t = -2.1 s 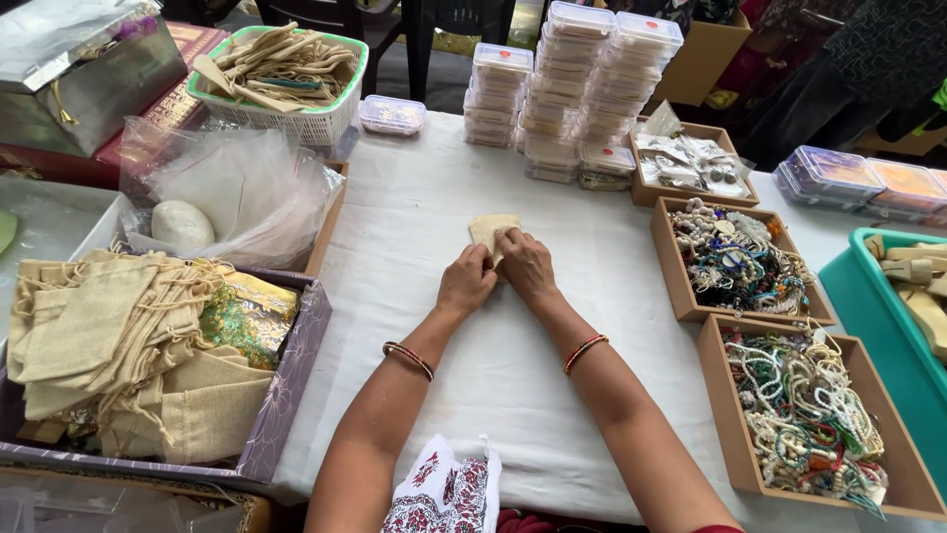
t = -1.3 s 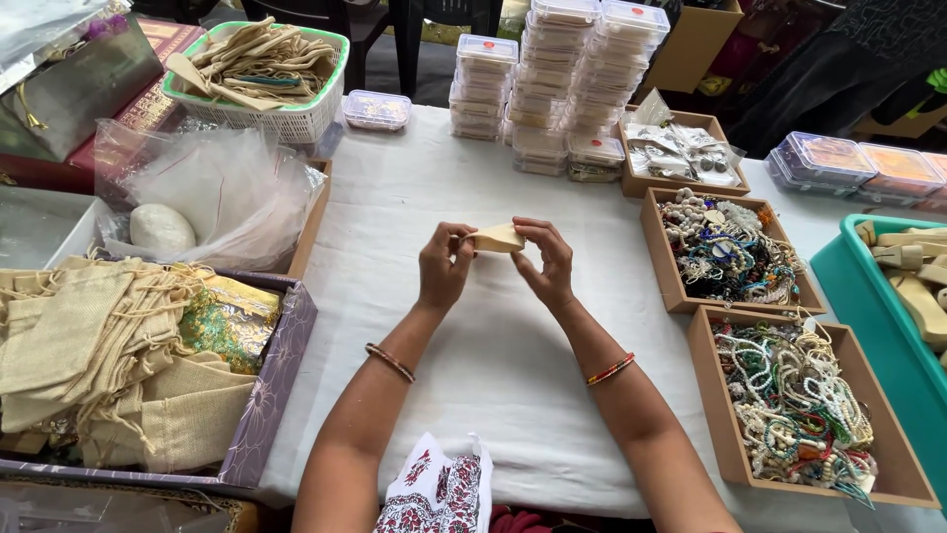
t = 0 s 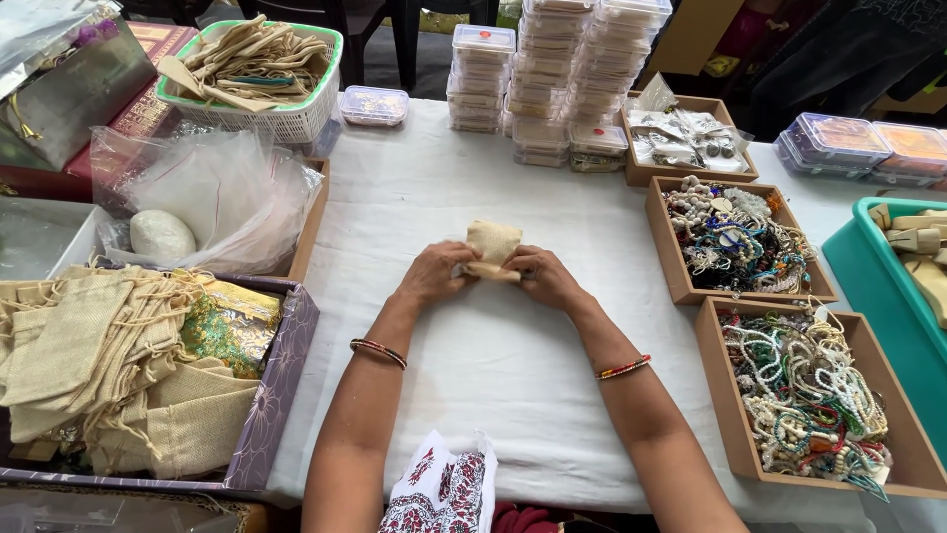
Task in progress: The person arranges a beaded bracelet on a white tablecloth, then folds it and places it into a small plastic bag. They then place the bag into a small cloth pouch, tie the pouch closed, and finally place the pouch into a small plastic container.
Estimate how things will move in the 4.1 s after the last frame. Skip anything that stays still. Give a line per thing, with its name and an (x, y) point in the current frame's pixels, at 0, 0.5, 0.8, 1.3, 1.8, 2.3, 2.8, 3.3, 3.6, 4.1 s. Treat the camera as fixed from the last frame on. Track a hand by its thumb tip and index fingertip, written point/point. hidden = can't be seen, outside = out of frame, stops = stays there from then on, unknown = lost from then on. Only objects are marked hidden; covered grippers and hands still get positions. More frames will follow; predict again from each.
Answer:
small beige cloth pouch: (493, 250) (492, 262) (491, 251) (492, 259) (492, 253) (494, 260) (493, 262) (490, 262) (492, 271) (487, 255)
left hand: (476, 277)/(482, 261) (470, 311)/(486, 284) (476, 272)/(474, 269) (476, 311)/(486, 287) (484, 291)/(475, 275) (482, 257)/(480, 260) (485, 253)/(470, 243) (479, 256)/(477, 244) (484, 257)/(480, 250) (470, 268)/(477, 264)
right hand: (510, 274)/(501, 266) (519, 303)/(503, 282) (514, 292)/(503, 281) (500, 279)/(490, 259) (503, 288)/(502, 279) (512, 248)/(503, 254) (514, 253)/(517, 244) (514, 249)/(510, 245) (496, 262)/(497, 248) (503, 266)/(500, 265)

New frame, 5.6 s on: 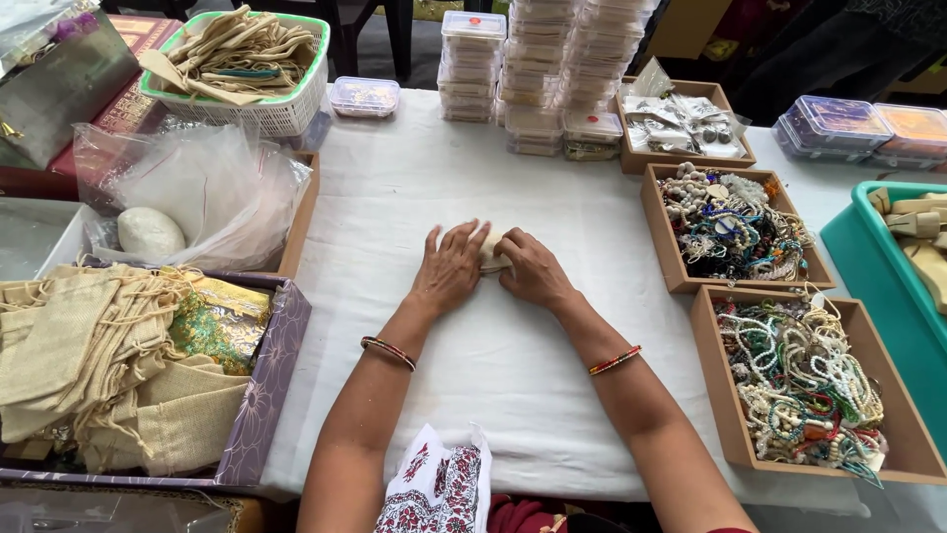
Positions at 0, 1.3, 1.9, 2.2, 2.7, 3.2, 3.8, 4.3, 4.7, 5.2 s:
small beige cloth pouch: (490, 250) (485, 272) (480, 251) (484, 254) (506, 262) (496, 260) (492, 256) (492, 261) (500, 268) (475, 250)
left hand: (478, 264)/(486, 223) (484, 247)/(478, 250) (480, 265)/(472, 265) (479, 264)/(477, 258) (485, 265)/(486, 243) (478, 264)/(484, 245) (494, 276)/(495, 272) (483, 261)/(485, 258) (493, 248)/(478, 214) (478, 256)/(467, 231)
right hand: (506, 274)/(498, 253) (487, 258)/(491, 257) (474, 275)/(480, 232) (473, 280)/(481, 232) (522, 235)/(511, 242) (493, 261)/(516, 217) (514, 258)/(527, 206) (486, 275)/(486, 230) (502, 248)/(495, 252) (485, 273)/(482, 258)

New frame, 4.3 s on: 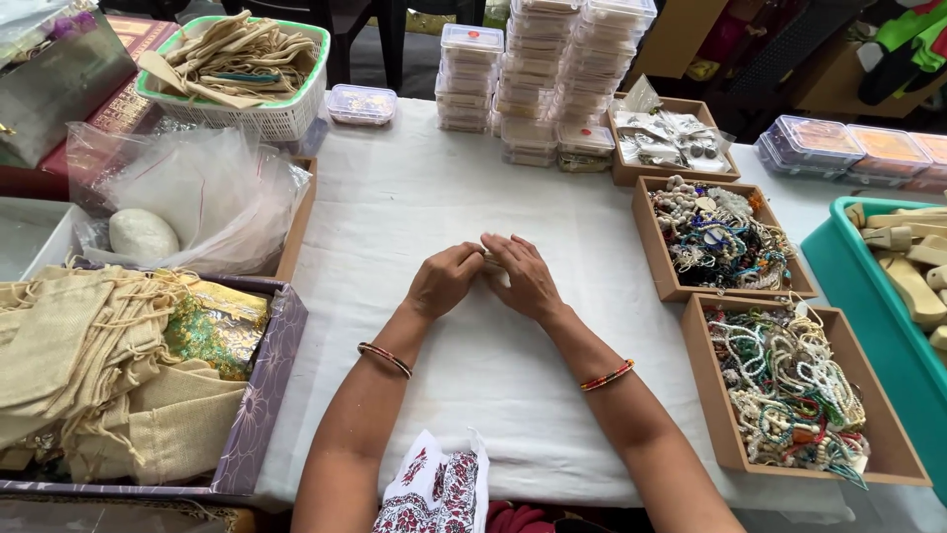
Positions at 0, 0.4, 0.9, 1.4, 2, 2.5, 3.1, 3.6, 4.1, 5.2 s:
small beige cloth pouch: (490, 264) (496, 271) (472, 253) (484, 258) (504, 247) (476, 260) (482, 266) (492, 259) (485, 249) (484, 249)
left hand: (481, 263)/(483, 260) (490, 251)/(475, 218) (475, 258)/(464, 235) (471, 256)/(461, 232) (476, 244)/(458, 219) (479, 267)/(454, 217) (479, 248)/(470, 229) (490, 265)/(486, 245) (487, 257)/(481, 223) (487, 261)/(479, 222)
right hand: (484, 277)/(484, 232) (499, 251)/(491, 255) (482, 275)/(479, 261) (477, 283)/(490, 231) (520, 243)/(513, 237) (467, 293)/(475, 241) (496, 254)/(492, 241) (509, 245)/(503, 235) (498, 255)/(507, 250) (498, 263)/(499, 250)

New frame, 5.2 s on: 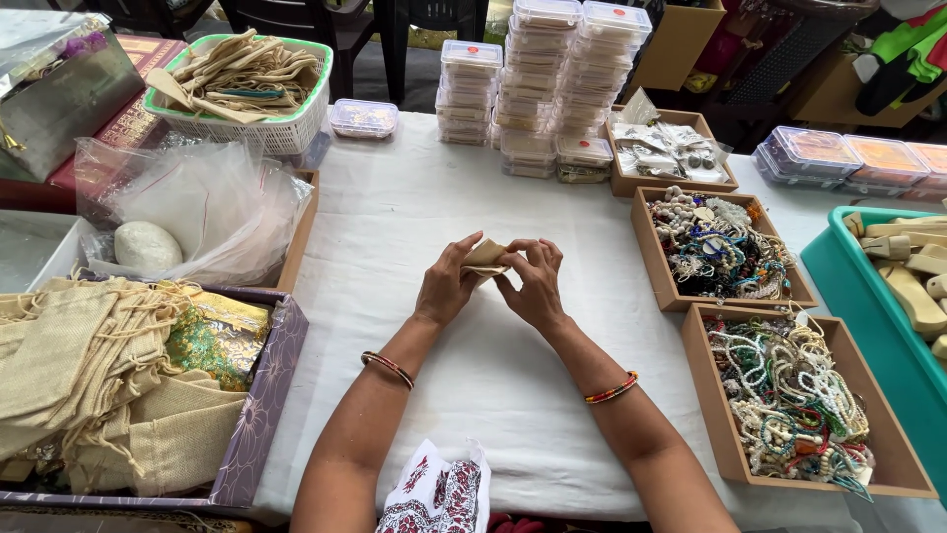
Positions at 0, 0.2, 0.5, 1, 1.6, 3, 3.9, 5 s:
small beige cloth pouch: (484, 258) (483, 255) (489, 275) (492, 280) (503, 248) (490, 260) (496, 272) (494, 279)
white cloth with maroon pattern: (435, 492) (435, 492) (435, 492) (435, 492) (435, 492) (435, 492) (435, 492) (444, 518)
left hand: (486, 270)/(478, 231) (483, 268)/(479, 237) (491, 279)/(488, 255) (483, 262)/(474, 264) (514, 303)/(507, 276) (476, 250)/(482, 242) (315, 474)/(280, 388) outside
right hand: (497, 272)/(498, 259) (488, 274)/(497, 257) (497, 270)/(495, 263) (511, 254)/(506, 246) (512, 252)/(500, 252) (500, 270)/(488, 247) (508, 256)/(496, 263) (505, 265)/(494, 272)

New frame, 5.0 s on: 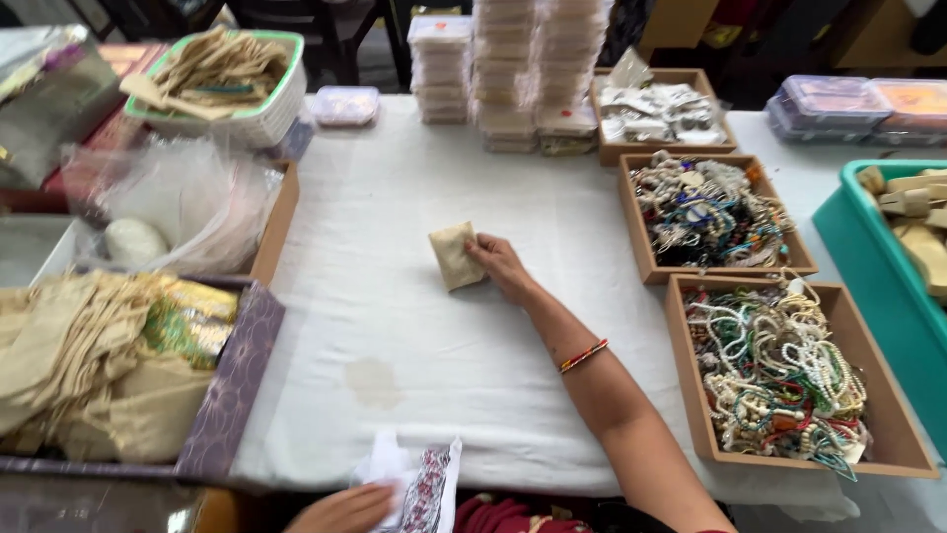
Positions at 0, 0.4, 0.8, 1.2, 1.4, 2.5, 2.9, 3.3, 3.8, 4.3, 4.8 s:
small beige cloth pouch: (456, 256) (449, 247) (442, 256) (446, 254) (452, 258) (534, 211) (496, 216) (478, 229) (470, 241) stops
small clear plastic container with hinged lid: hidden hidden hidden outside outside (468, 246) (463, 240) (459, 242) (469, 240) stops
left hand: (383, 532)/(407, 508) outside outside outside outside (463, 262)/(439, 214) (466, 261)/(443, 203) (468, 270)/(456, 214) (469, 267)/(461, 231) (468, 257)/(462, 251) (463, 259)/(456, 252)
right hand: (465, 242)/(458, 250) (455, 239)/(451, 246) (448, 241)/(442, 249) (454, 242)/(446, 247) (458, 245)/(452, 248) (546, 211)/(539, 206) (515, 220)/(512, 216) (490, 231)/(514, 212) (484, 236)/(497, 243) (478, 243)/(484, 251) (479, 243)/(476, 240)

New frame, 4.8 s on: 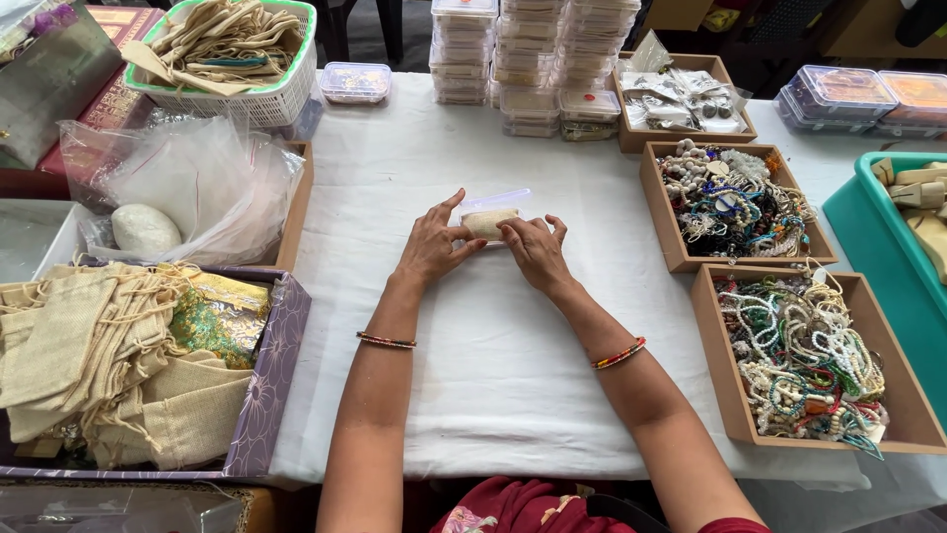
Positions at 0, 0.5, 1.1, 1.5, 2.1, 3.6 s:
small clear plastic container with hinged lid: (490, 227) (488, 227) (490, 224) (489, 225) (486, 226) (465, 201)
left hand: (483, 247)/(474, 239) (474, 236)/(473, 217) (471, 239)/(468, 231) (469, 234)/(473, 233) (483, 249)/(472, 223) (439, 185)/(450, 201)
right hand: (504, 230)/(496, 227) (492, 243)/(484, 220) (489, 243)/(489, 232) (494, 242)/(491, 217) (497, 242)/(496, 220) (479, 209)/(469, 180)

